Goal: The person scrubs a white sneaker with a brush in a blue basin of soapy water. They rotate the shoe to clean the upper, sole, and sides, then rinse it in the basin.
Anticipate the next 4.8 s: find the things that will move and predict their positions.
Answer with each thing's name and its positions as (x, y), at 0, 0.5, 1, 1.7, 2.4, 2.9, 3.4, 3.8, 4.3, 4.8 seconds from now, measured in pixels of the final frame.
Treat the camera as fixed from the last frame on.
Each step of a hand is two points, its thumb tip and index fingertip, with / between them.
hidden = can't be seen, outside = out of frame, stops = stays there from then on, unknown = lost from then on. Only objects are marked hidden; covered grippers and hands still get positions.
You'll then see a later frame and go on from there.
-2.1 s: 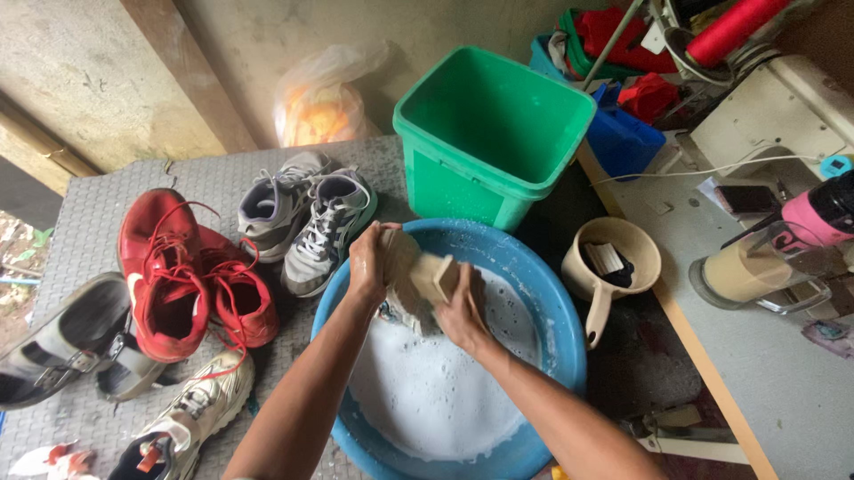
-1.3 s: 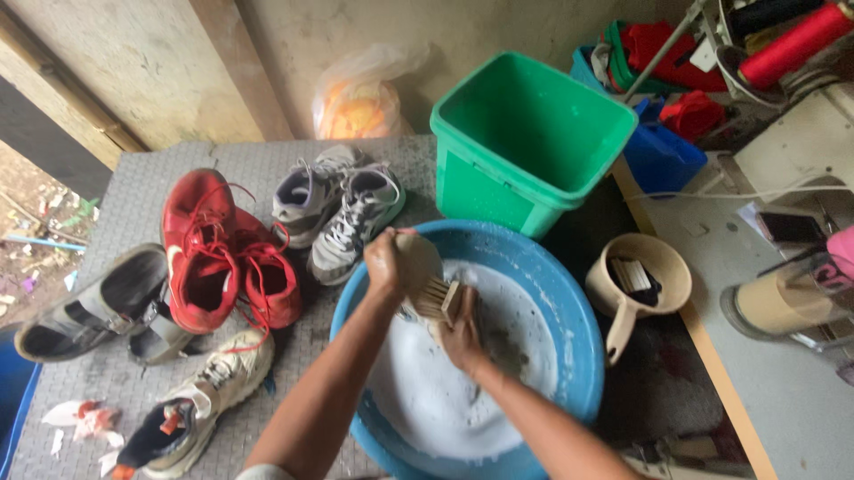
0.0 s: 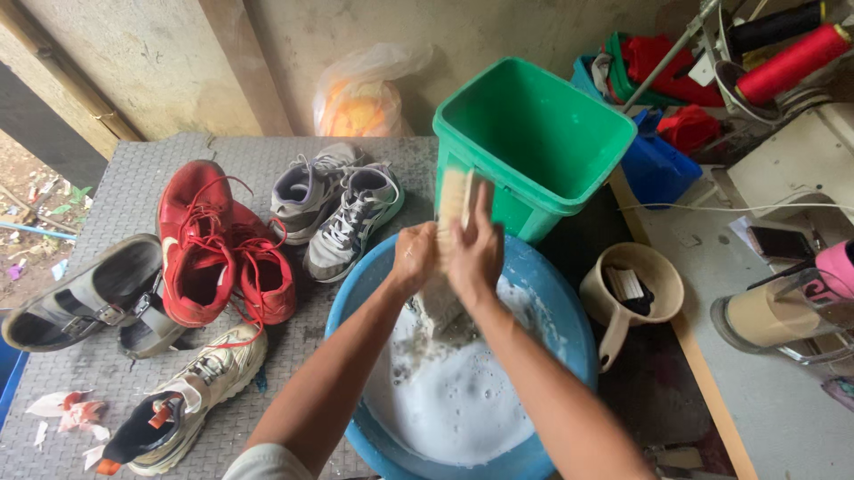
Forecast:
white sneaker: (435, 304) (441, 309) (448, 277) (423, 293) (420, 334) (430, 359) (429, 358) (433, 358) (423, 356) (439, 324)
wooden scrub brush: (459, 207) (475, 214) (501, 268) (460, 293) (498, 310) (489, 321) (482, 295) (498, 292) (473, 305) (440, 357)
left hand: (432, 222)/(439, 241) (439, 223)/(444, 244) (430, 229)/(445, 239) (404, 252)/(416, 259) (393, 272)/(408, 293) (448, 324)/(426, 307) (453, 283)/(451, 312) (460, 294)/(451, 318) (453, 285)/(450, 306) (445, 271)/(446, 294)
right hand: (445, 232)/(477, 196) (467, 236)/(502, 201) (486, 289)/(527, 256) (447, 312)/(491, 278) (493, 314)/(529, 286) (484, 313)/(517, 297) (480, 286)/(515, 268) (492, 286)/(520, 270) (463, 306)/(508, 287) (429, 339)/(477, 304)

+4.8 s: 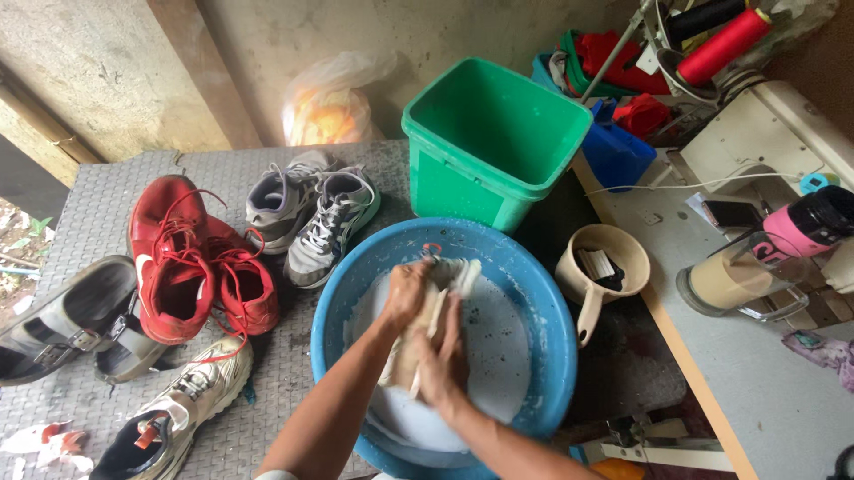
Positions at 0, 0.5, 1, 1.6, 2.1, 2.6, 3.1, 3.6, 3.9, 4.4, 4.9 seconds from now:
white sneaker: (424, 313) (432, 318) (428, 302) (408, 307) (418, 286) (417, 295) (410, 299) (408, 296) (424, 287) (416, 297) (424, 287)
wooden scrub brush: (427, 340) (492, 280) (461, 293) (443, 293) (450, 285) (461, 297) (456, 296) (456, 302) (509, 292) (469, 285) (417, 282)
left hand: (426, 261)/(429, 283) (427, 305)/(419, 268) (431, 305)/(421, 296) (418, 287)/(423, 295) (426, 283)/(431, 286) (431, 291)/(436, 297) (433, 294)/(442, 302) (427, 290)/(436, 295) (412, 283)/(416, 288) (417, 287)/(411, 298) (412, 291)/(421, 287)
right hand: (415, 324)/(458, 286) (479, 288)/(504, 251) (456, 306)/(479, 256) (438, 285)/(465, 255) (449, 286)/(475, 257) (456, 290)/(480, 266) (450, 286)/(481, 264) (453, 299)/(480, 276) (491, 306)/(522, 266) (462, 291)/(499, 250) (426, 315)/(438, 259)

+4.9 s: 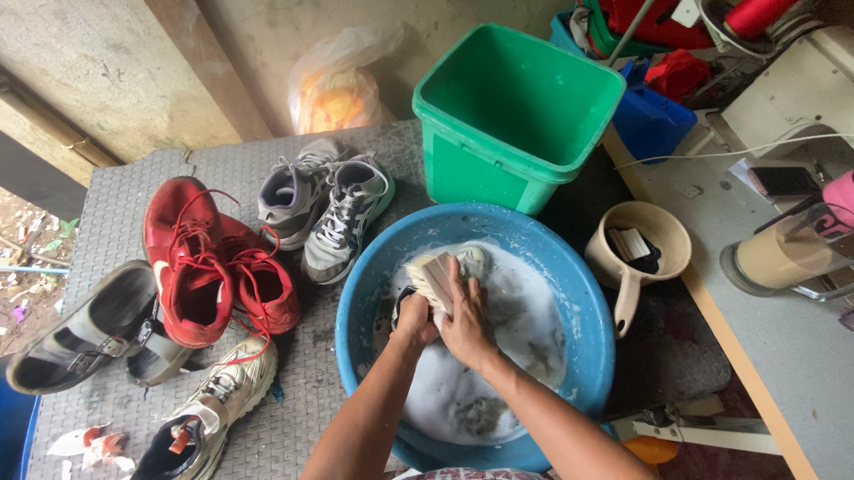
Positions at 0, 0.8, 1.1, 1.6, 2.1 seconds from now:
white sneaker: (443, 280) (441, 286) (434, 302) (445, 289) (439, 288)
wooden scrub brush: (434, 281) (449, 287) (457, 273) (449, 287) (445, 282)
right hand: (445, 315)/(454, 256) (449, 310)/(472, 259) (457, 286)/(469, 229) (452, 302)/(459, 247) (447, 299)/(455, 244)

